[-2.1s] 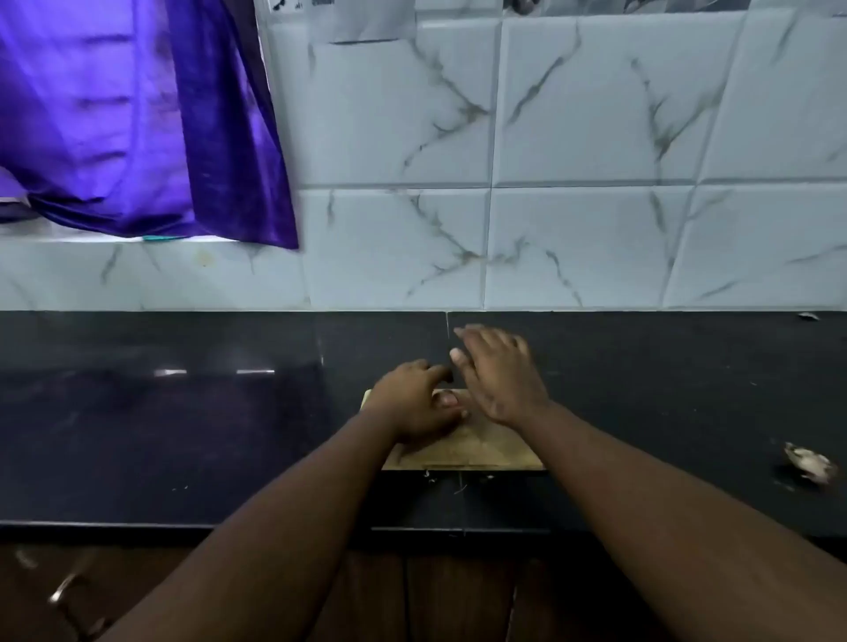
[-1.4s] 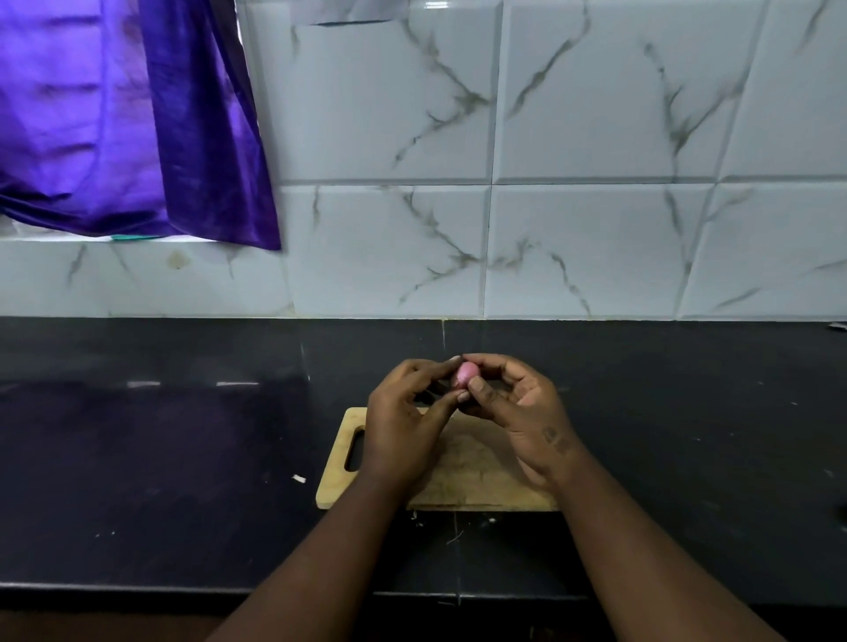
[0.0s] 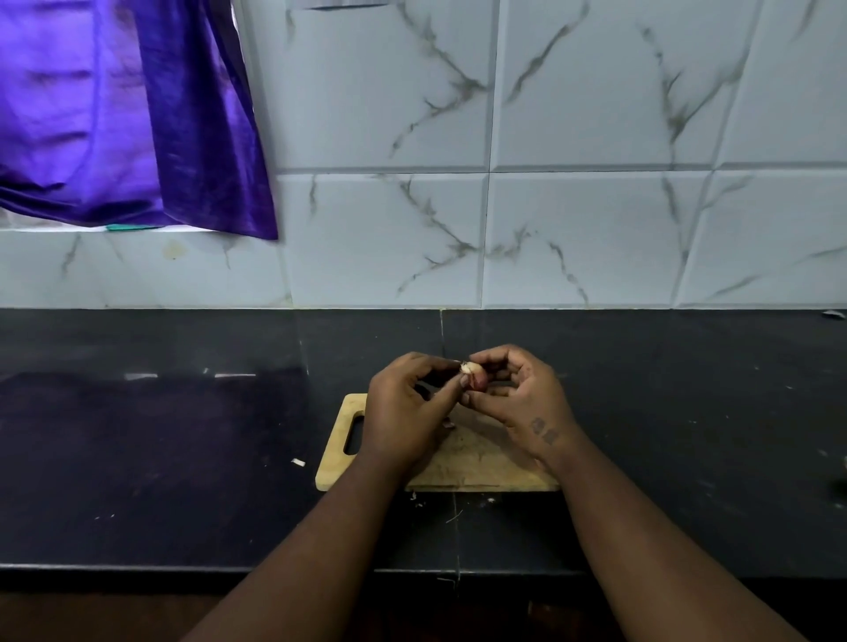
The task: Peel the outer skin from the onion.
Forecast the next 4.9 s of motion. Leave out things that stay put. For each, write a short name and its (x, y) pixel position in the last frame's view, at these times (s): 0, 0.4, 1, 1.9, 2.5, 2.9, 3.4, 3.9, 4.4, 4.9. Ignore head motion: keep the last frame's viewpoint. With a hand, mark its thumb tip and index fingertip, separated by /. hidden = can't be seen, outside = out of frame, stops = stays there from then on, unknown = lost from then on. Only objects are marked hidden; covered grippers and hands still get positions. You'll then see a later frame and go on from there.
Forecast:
left hand: (458, 379)/(457, 364) (448, 376)/(452, 375) (450, 390)/(451, 392) (440, 377)/(446, 370) (440, 375)/(440, 378) (440, 381)/(449, 394) (440, 374)/(451, 379) (441, 380)/(443, 394) (455, 371)/(455, 365) (453, 373)/(462, 362)
right hand: (460, 402)/(473, 364) (453, 403)/(471, 368) (469, 379)/(473, 346) (459, 399)/(462, 362) (460, 398)/(464, 364) (468, 386)/(471, 352) (462, 395)/(468, 358) (473, 381)/(468, 343) (462, 385)/(461, 362) (458, 397)/(465, 368)

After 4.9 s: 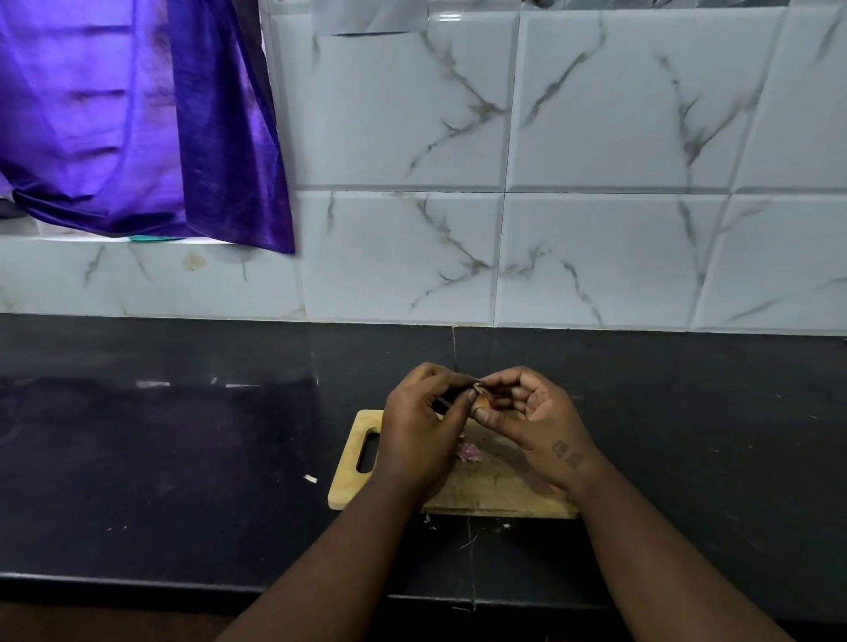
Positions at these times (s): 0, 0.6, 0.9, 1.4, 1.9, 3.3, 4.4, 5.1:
small red onion: (482, 398) (472, 405) (481, 395) (481, 402) (449, 409) (484, 388) stops
left hand: (469, 392)/(478, 382) (451, 390)/(464, 389) (466, 391)/(474, 381) (460, 393)/(472, 386) (427, 378)/(436, 386) (472, 399)/(466, 388) (466, 389)/(466, 387) (466, 393)/(468, 384)
right hand: (474, 418)/(481, 388) (472, 418)/(470, 386) (475, 408)/(483, 383) (478, 413)/(472, 377) (457, 428)/(442, 389) (481, 410)/(480, 371) stops

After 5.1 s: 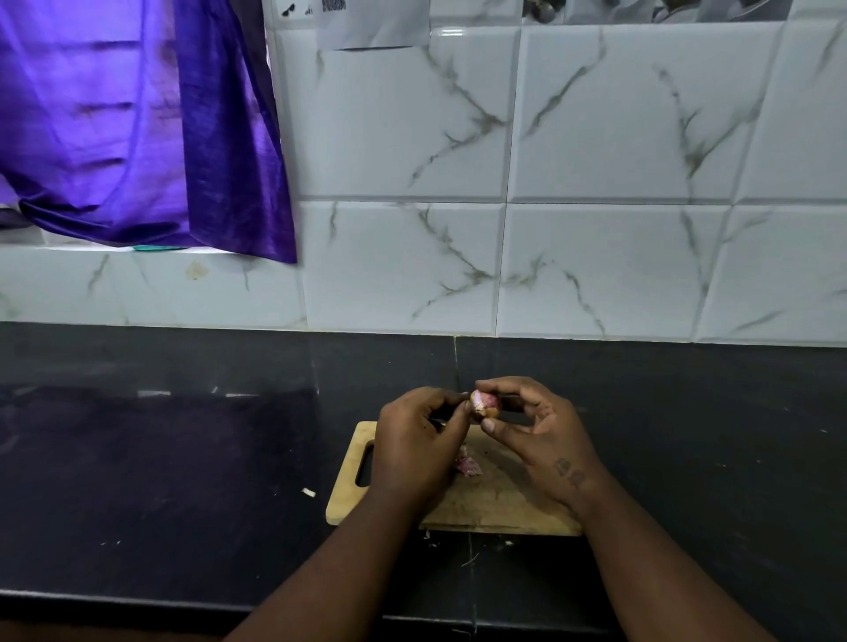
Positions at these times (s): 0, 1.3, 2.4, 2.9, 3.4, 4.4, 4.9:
left hand: (467, 405)/(469, 396) (450, 404)/(448, 414) (456, 403)/(468, 408) (471, 401)/(474, 398) (466, 405)/(474, 398) (473, 397)/(476, 413) (471, 401)/(477, 407)

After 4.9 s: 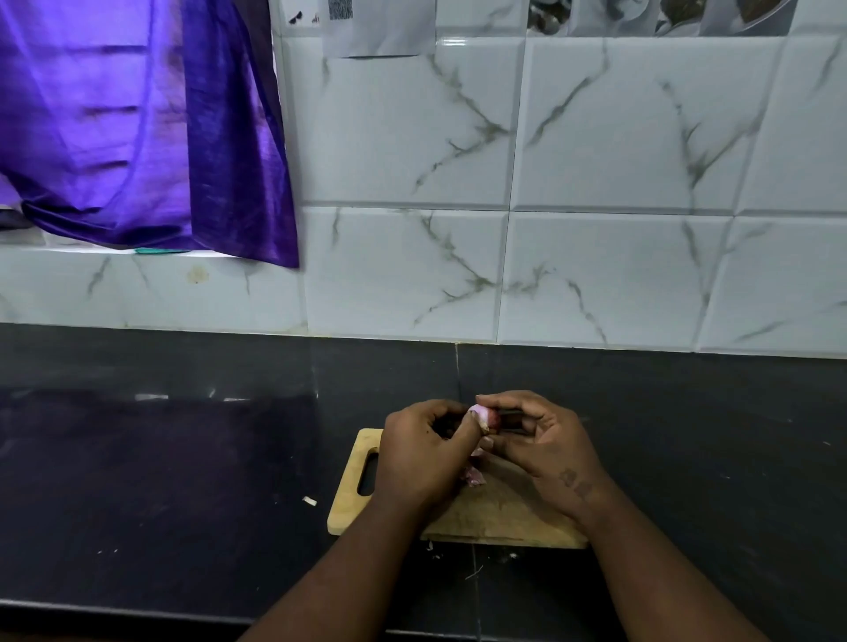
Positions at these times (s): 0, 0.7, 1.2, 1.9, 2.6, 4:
left hand: (475, 410)/(481, 416) (478, 414)/(483, 411) (468, 414)/(477, 407) (458, 425)/(463, 435) (452, 411)/(456, 417) (468, 411)/(464, 417)
right hand: (481, 443)/(480, 404) (483, 443)/(480, 403) (486, 440)/(487, 401) (486, 437)/(497, 399) (484, 443)/(488, 403) (484, 439)/(473, 405)

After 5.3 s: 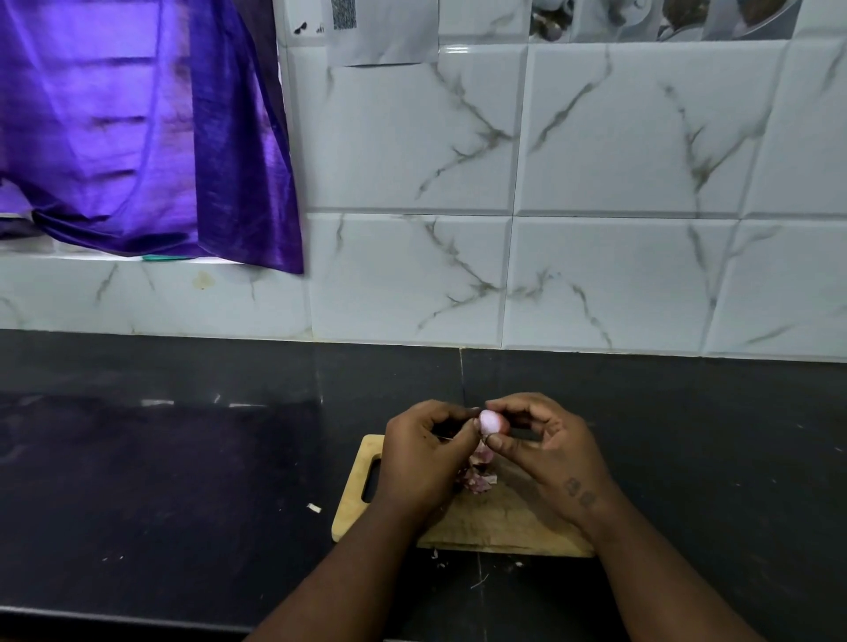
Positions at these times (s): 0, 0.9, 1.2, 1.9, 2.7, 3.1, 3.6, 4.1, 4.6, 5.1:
left hand: (475, 422)/(477, 414) (477, 420)/(479, 417) (474, 420)/(478, 419) (472, 423)/(477, 421) (473, 423)/(478, 413) (472, 420)/(477, 414) (464, 421)/(463, 427) (482, 410)/(474, 437) (480, 415)/(477, 432) (467, 411)/(475, 427)

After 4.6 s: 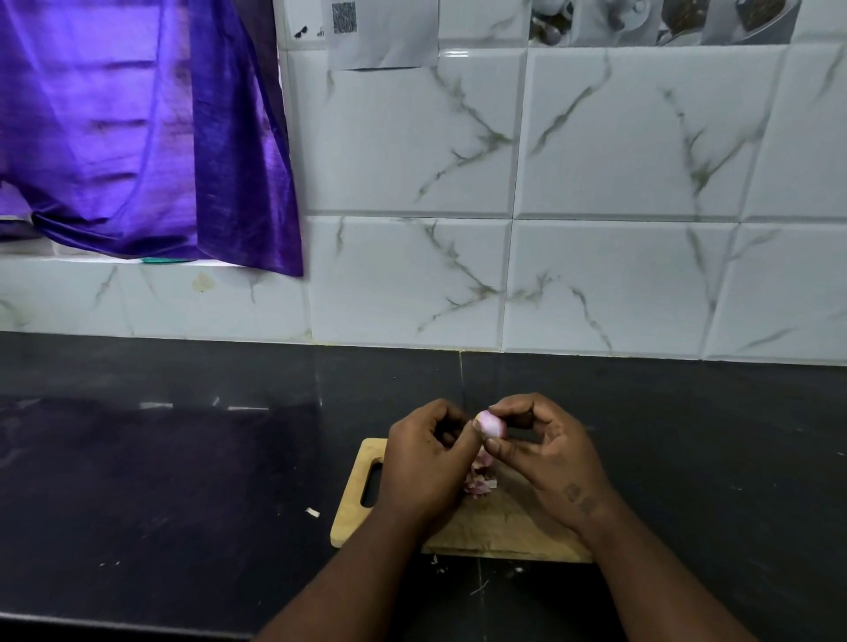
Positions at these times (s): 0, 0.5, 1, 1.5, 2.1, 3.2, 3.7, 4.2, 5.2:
left hand: (479, 418)/(477, 436) (467, 415)/(475, 431) (463, 429)/(458, 443) (482, 415)/(478, 436) (480, 423)/(488, 425) (476, 423)/(487, 435) (477, 424)/(487, 429) (462, 422)/(459, 433) (481, 424)/(482, 435)
right hand: (486, 438)/(492, 419) (488, 440)/(496, 417) (494, 434)/(498, 403) (492, 434)/(493, 405) (490, 440)/(499, 410) stops

